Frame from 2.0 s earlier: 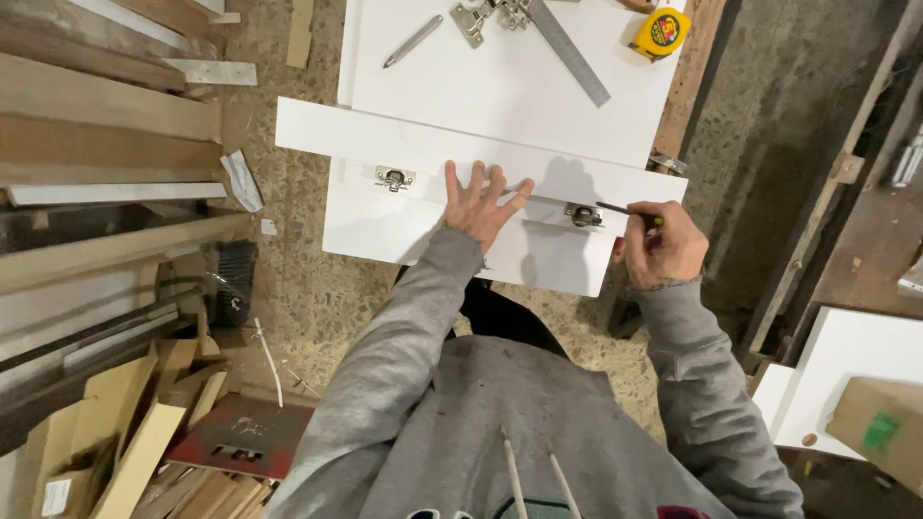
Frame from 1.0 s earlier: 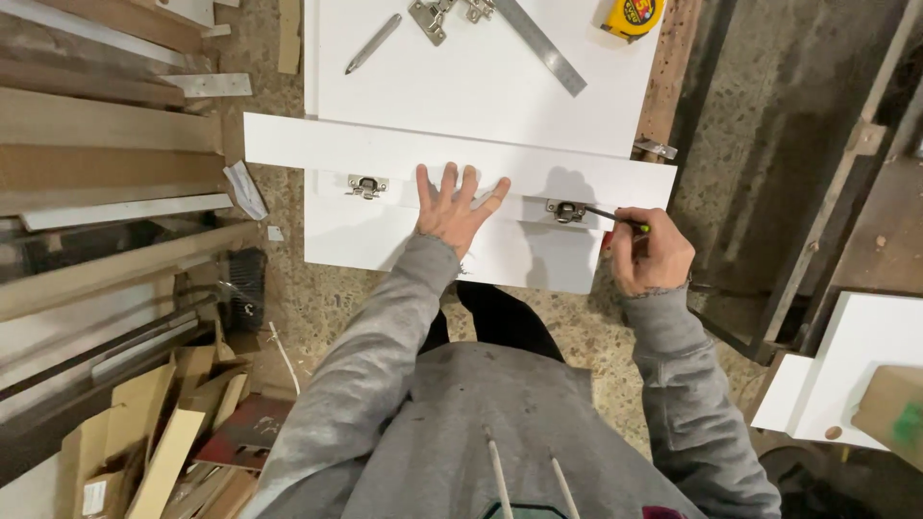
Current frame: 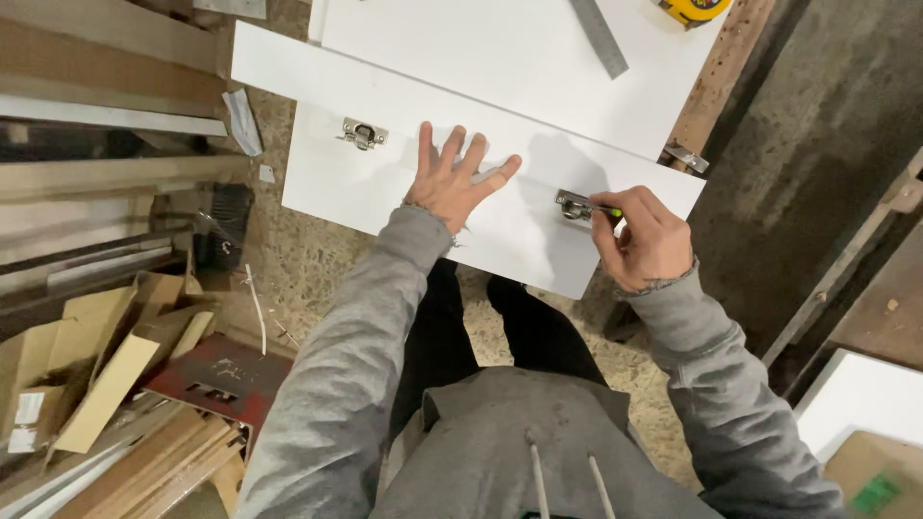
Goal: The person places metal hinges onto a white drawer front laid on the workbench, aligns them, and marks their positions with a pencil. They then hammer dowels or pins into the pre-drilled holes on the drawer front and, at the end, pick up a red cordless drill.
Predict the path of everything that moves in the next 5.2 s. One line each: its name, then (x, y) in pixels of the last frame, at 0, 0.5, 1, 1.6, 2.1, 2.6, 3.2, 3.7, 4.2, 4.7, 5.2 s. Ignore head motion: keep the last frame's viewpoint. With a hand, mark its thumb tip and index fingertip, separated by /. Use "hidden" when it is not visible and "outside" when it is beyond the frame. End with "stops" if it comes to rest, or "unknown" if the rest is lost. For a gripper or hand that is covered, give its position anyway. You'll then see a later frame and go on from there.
black pencil with green end: (600, 208) (586, 207) (582, 199) (584, 204) (587, 202) (582, 202) (655, 212) (616, 224) (610, 222) (607, 219) (606, 214)
right hand: (599, 213)/(599, 200) (581, 215)/(579, 199) (577, 208)/(581, 195) (574, 207)/(584, 199) (571, 202)/(591, 203) (565, 203)/(583, 201) (673, 202)/(673, 205) (623, 229)/(623, 219) (612, 228)/(612, 216) (610, 228)/(611, 216) (606, 219)/(611, 208)

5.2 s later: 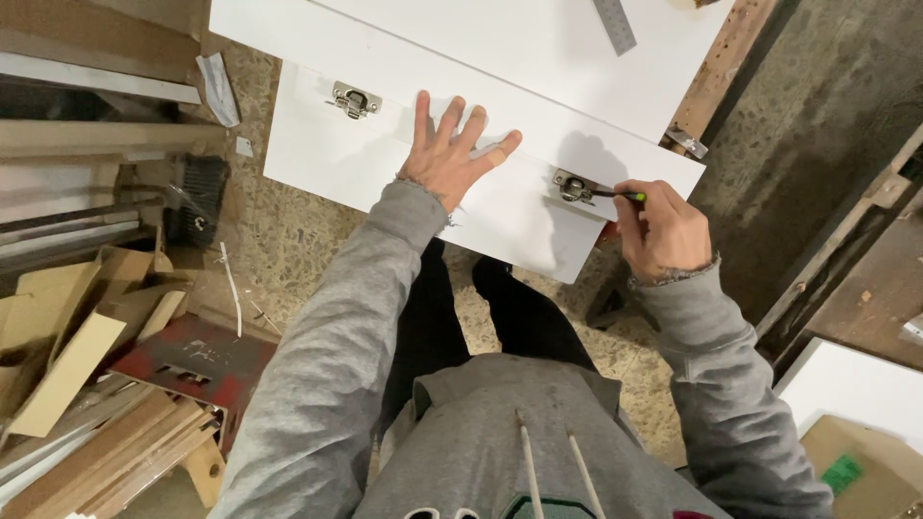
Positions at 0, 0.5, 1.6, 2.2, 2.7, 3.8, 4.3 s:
black pencil with green end: (617, 195) (615, 189) (617, 196) (716, 203) (746, 201) (402, 92) (402, 96)
left hand: (446, 153)/(519, 133) (443, 152)/(518, 131) (441, 152)/(517, 129) (440, 153)/(516, 129) (446, 156)/(516, 131) (546, 140)/(538, 108) (551, 138)/(552, 119)
right hand: (617, 199)/(622, 188) (612, 192)/(619, 183) (608, 198)/(617, 193) (729, 195)/(723, 202) (759, 209)/(753, 206) (411, 101)/(401, 85) (409, 106)/(400, 89)

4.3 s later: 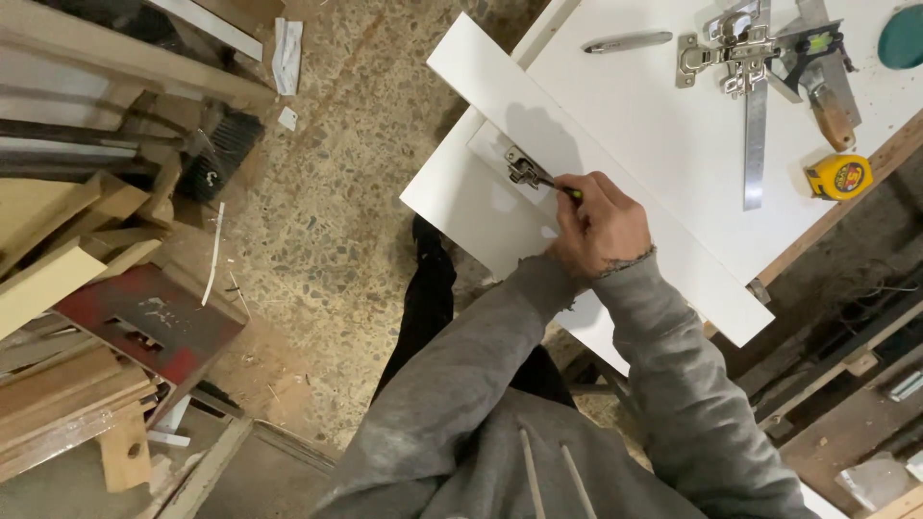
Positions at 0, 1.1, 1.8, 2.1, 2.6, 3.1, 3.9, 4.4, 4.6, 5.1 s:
black pencil with green end: (560, 187) (554, 184) (572, 170) (570, 187) (579, 222) (569, 225) (558, 217) (597, 185) (564, 193) (553, 205)
left hand: (625, 248)/(629, 231) (626, 255)/(633, 226) (628, 264)/(641, 225) (631, 271)/(636, 222) (638, 271)/(640, 259) (641, 299)/(637, 273) (654, 297)/(653, 262) (642, 286)/(654, 253) (645, 287)/(649, 248) (654, 287)/(667, 280)
right hand: (562, 198)/(561, 181) (552, 193)/(552, 181) (584, 176)/(576, 164) (585, 194)/(577, 182) (586, 233)/(584, 216) (574, 236)/(576, 222) (555, 217)/(564, 209) (606, 187)/(605, 178) (573, 196)/(569, 186) (550, 210)/(544, 197)

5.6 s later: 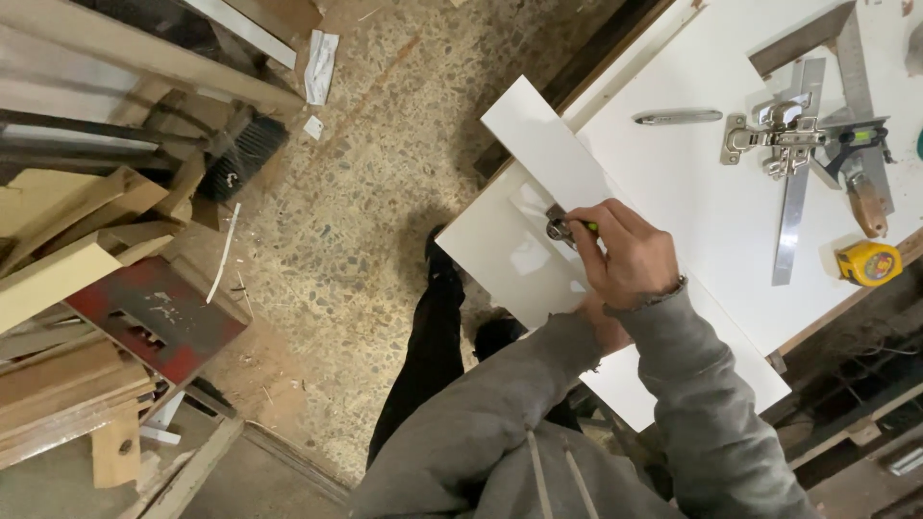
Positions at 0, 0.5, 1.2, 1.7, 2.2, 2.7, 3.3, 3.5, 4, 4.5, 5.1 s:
black pencil with green end: (580, 223) (579, 222) (575, 219) (573, 226) (655, 230) (698, 215) (741, 202) stops
metal cabinet hinge: (560, 226) (560, 226) (560, 226) (560, 226) (560, 226) (560, 226) (560, 226) (560, 226) (560, 226) (560, 226) (556, 245)
metal cabinet hinge: hidden hidden hidden hidden hidden hidden (653, 370) (653, 370) (653, 370) (653, 370) (688, 392)
left hand: (658, 318)/(664, 307) (656, 318)/(662, 299) (652, 319)/(657, 305) (656, 316)/(663, 304) (652, 325)/(670, 301) (647, 313)/(656, 302) (636, 325)/(660, 314) (620, 330)/(659, 324) (596, 322)/(642, 316) (537, 253)/(584, 228) (532, 220)/(549, 222)
right hand: (574, 225)/(575, 216) (572, 225)/(572, 217) (561, 218)/(580, 221) (568, 229)/(567, 221) (675, 217)/(670, 224) (703, 240)/(701, 231) (708, 276)/(748, 246) (695, 344)/(741, 314) (716, 421)/(762, 388) (708, 443)/(753, 406) (711, 416)/(721, 409)

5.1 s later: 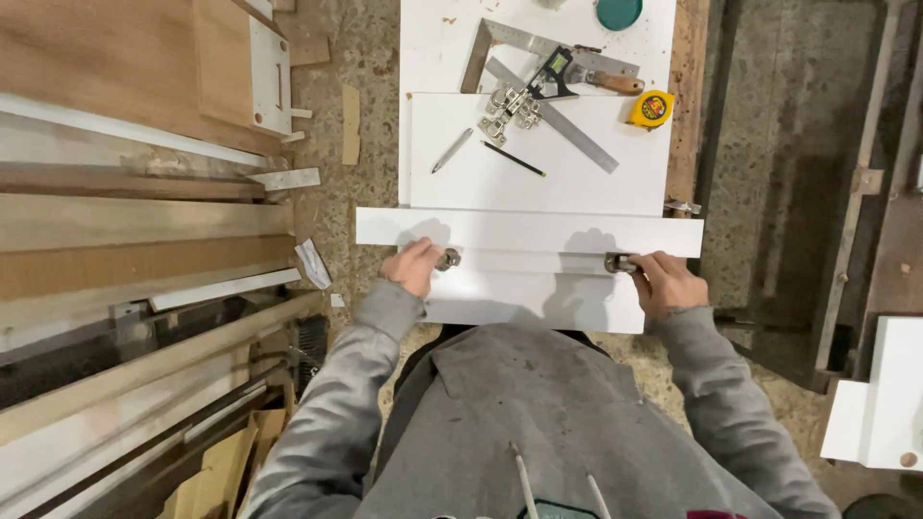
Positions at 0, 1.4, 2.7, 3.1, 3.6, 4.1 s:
metal cabinet hinge: (447, 258) (458, 177) stops
metal cabinet hinge: (620, 262) (602, 184) stops
steel center punch: (451, 150) (453, 144) (464, 166) (576, 275) (742, 437) (869, 418)
left hand: (427, 256)/(438, 248) (441, 160)/(435, 147) (458, 173)/(473, 167) (569, 281)/(587, 274) (714, 426)/(712, 408) (811, 454)/(859, 450)
right hand: (633, 268)/(634, 259) (644, 314)/(660, 292) (612, 326)/(626, 311) (619, 355)/(635, 343) (750, 453)/(725, 456) (867, 436)/(834, 459)

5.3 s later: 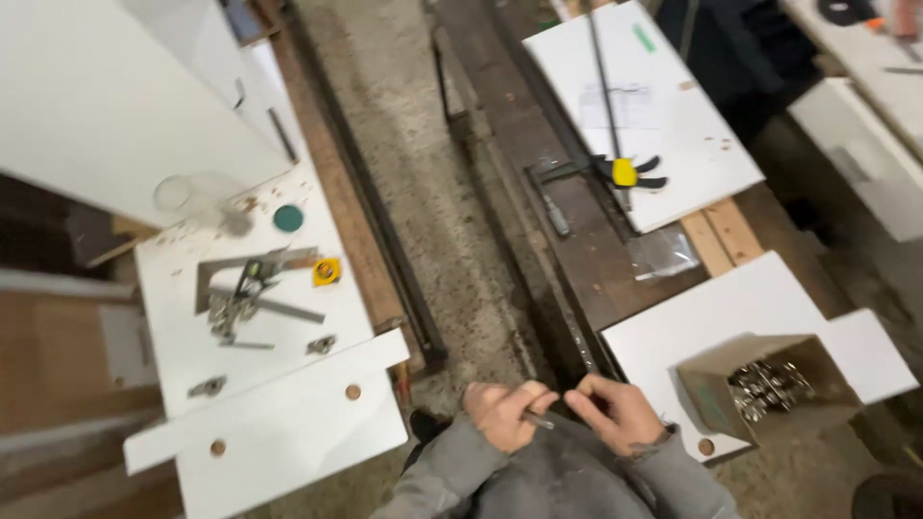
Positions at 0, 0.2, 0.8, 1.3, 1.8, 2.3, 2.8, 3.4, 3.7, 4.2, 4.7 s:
steel center punch: (537, 420) (545, 408) (477, 397) (430, 382) (504, 355) (384, 446) (189, 470) (165, 462) (174, 451) (194, 435) (196, 428)
small wooden-handled hammer: (401, 378) (401, 378) (401, 378) (401, 378) (490, 321) (432, 382) outside outside outside (176, 518) (181, 511)
left hand: (546, 393)/(543, 396) (548, 389)/(538, 397) (474, 384)/(474, 394) (434, 391)/(416, 380) (512, 360)/(506, 361) (393, 458)/(397, 443) (205, 478)/(197, 466) (175, 468)/(171, 463) (182, 456)/(176, 449) (199, 440)/(195, 435) (203, 434)/(198, 430)
right hand: (571, 394)/(583, 405) (567, 371)/(579, 377) (484, 348)/(494, 340) (524, 301)/(527, 299) (506, 312)/(500, 325) (472, 361)/(469, 363) (365, 492)/(374, 482) (299, 496)/(310, 485) (281, 507)/(295, 498) (289, 478)/(302, 466) (289, 476)/(308, 465)

